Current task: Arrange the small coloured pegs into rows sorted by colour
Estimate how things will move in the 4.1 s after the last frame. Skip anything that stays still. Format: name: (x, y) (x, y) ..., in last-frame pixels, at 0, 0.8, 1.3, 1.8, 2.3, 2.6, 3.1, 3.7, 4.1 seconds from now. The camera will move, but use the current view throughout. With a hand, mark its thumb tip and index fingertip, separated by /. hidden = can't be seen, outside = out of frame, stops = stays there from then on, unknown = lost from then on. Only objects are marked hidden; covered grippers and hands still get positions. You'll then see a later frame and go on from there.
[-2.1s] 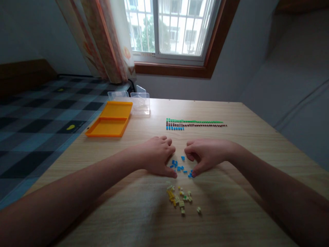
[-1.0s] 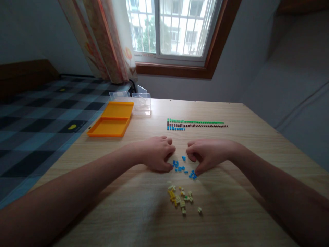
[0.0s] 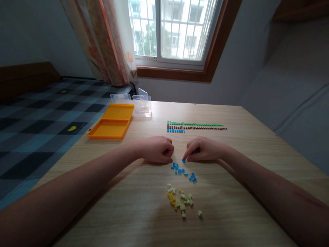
small blue peg: (184, 161) (185, 161) (185, 157) (184, 157) (186, 143) (188, 137) (188, 137) (189, 138) (186, 149)
left hand: (169, 161)/(165, 159) (169, 161)/(165, 159) (170, 161)/(165, 158) (170, 162)/(164, 158) (169, 161)/(165, 158) (170, 160)/(165, 157) (173, 153)/(164, 155) (174, 155)/(165, 155) (175, 160)/(165, 156)
right hand: (188, 162)/(183, 161) (188, 163)/(183, 160) (186, 153)/(182, 152) (187, 159)/(185, 158) (188, 144)/(185, 145) (190, 136)/(187, 135) (192, 138)/(187, 136) (190, 138)/(188, 139) (188, 148)/(187, 150)

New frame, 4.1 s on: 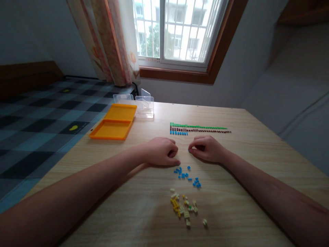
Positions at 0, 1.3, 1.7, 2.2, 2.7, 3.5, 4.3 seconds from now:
small blue peg: (189, 152) (189, 159) stops
small blue peg: hidden (180, 157) (189, 149) (191, 144) (190, 134) stops
left hand: (178, 163)/(168, 159) (176, 157)/(180, 157) (177, 154)/(183, 153) (176, 151)/(180, 151) (176, 150)/(181, 150) (176, 146)/(180, 145) (174, 148)/(180, 150)
right hand: (192, 151)/(190, 152) (190, 156)/(188, 157) (192, 148)/(189, 149) (193, 144)/(191, 145) (193, 135)/(189, 136) (191, 135)/(188, 135) (188, 149)/(182, 149)

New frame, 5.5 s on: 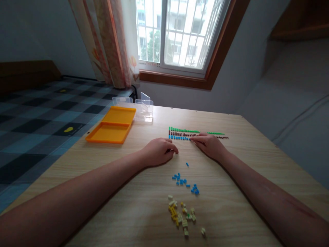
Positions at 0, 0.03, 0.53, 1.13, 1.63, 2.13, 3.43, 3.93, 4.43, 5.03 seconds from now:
small blue peg: hidden hidden hidden hidden hidden hidden (173, 176) (180, 161) stops
left hand: (171, 153)/(178, 155) (171, 153)/(178, 155) (171, 152)/(177, 155) (172, 152)/(178, 155) (172, 152)/(178, 155) (173, 153)/(178, 155) (171, 176)/(169, 162) (182, 160)/(171, 159) (180, 179)/(173, 162) (171, 176)/(169, 160)
right hand: (194, 141)/(190, 141) (194, 141)/(190, 141) (195, 141)/(191, 141) (193, 140)/(189, 141) (193, 140)/(189, 141) (193, 146)/(189, 147) (183, 169)/(195, 167) (183, 170)/(196, 168) (185, 169)/(197, 167) (182, 177)/(195, 170)

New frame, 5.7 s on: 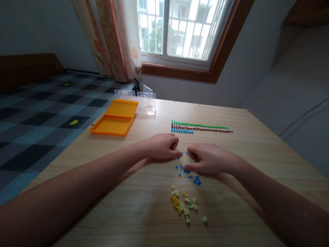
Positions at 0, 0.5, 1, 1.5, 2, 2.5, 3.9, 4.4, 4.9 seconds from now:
wide blue peg: (186, 171) (184, 157) stops
small blue peg: (190, 177) (190, 177) (190, 177) (192, 161) (190, 157) (190, 158) (192, 153) (194, 150) (198, 137)
left hand: (181, 155)/(172, 150) (181, 154)/(172, 150) (182, 154)/(172, 150) (180, 155)/(172, 150) (180, 156)/(171, 149) (180, 161)/(171, 153) (177, 151)/(178, 152) (176, 148)/(177, 149) (175, 147)/(176, 148)
right hand: (185, 168)/(197, 162) (186, 155)/(197, 159) (191, 174)/(201, 164) (192, 160)/(201, 158) (197, 165)/(202, 158) (189, 159)/(197, 158) (196, 154)/(191, 156) (196, 151)/(194, 151) (200, 139)/(197, 139)

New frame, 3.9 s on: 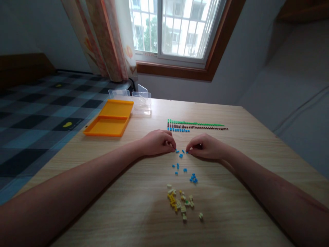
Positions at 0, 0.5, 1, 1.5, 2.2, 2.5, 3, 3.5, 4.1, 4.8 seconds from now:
small blue peg: (175, 151) hidden hidden hidden hidden hidden hidden hidden (173, 146) (193, 132)
small blue peg: (188, 152) (190, 148) (194, 135) (193, 132) (191, 132) stops
left hand: (173, 150)/(175, 150) (172, 147)/(173, 148) (171, 146)/(173, 147) (170, 145)/(172, 146) (171, 145)/(172, 147) (170, 145)/(172, 147) (170, 145)/(172, 147) (170, 145)/(173, 147) (165, 141)/(167, 141) (167, 143)/(166, 142)
right hand: (192, 152)/(187, 154) (192, 149)/(190, 149) (196, 137)/(193, 137) (195, 132)/(191, 131) (193, 132)/(190, 132) (192, 131)/(190, 132) (192, 131)/(189, 132) (192, 130)/(189, 131) (182, 148)/(175, 148) (195, 134)/(193, 134)

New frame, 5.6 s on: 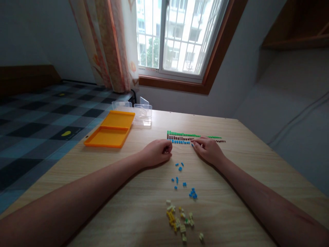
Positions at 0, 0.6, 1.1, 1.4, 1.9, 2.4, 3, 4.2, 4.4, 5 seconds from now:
small blue peg: (182, 164) (182, 164) (182, 164) (182, 164) (182, 164) (193, 154) (193, 143) stops
left hand: (168, 155)/(167, 155) (168, 155)/(167, 155) (168, 155)/(167, 154) (169, 156)/(167, 155) (176, 165)/(179, 164) (174, 163)/(176, 163) (175, 163)/(176, 163) (175, 160)/(174, 159) (174, 161)/(172, 159) (171, 159)/(170, 158)
right hand: (195, 144)/(191, 143) (194, 143)/(191, 144) (193, 143)/(190, 143) (194, 143)/(190, 142) (187, 166)/(183, 166) (194, 154)/(192, 155) (195, 143)/(192, 144) (188, 155)/(184, 157) (185, 163)/(180, 164) (183, 166)/(177, 166)

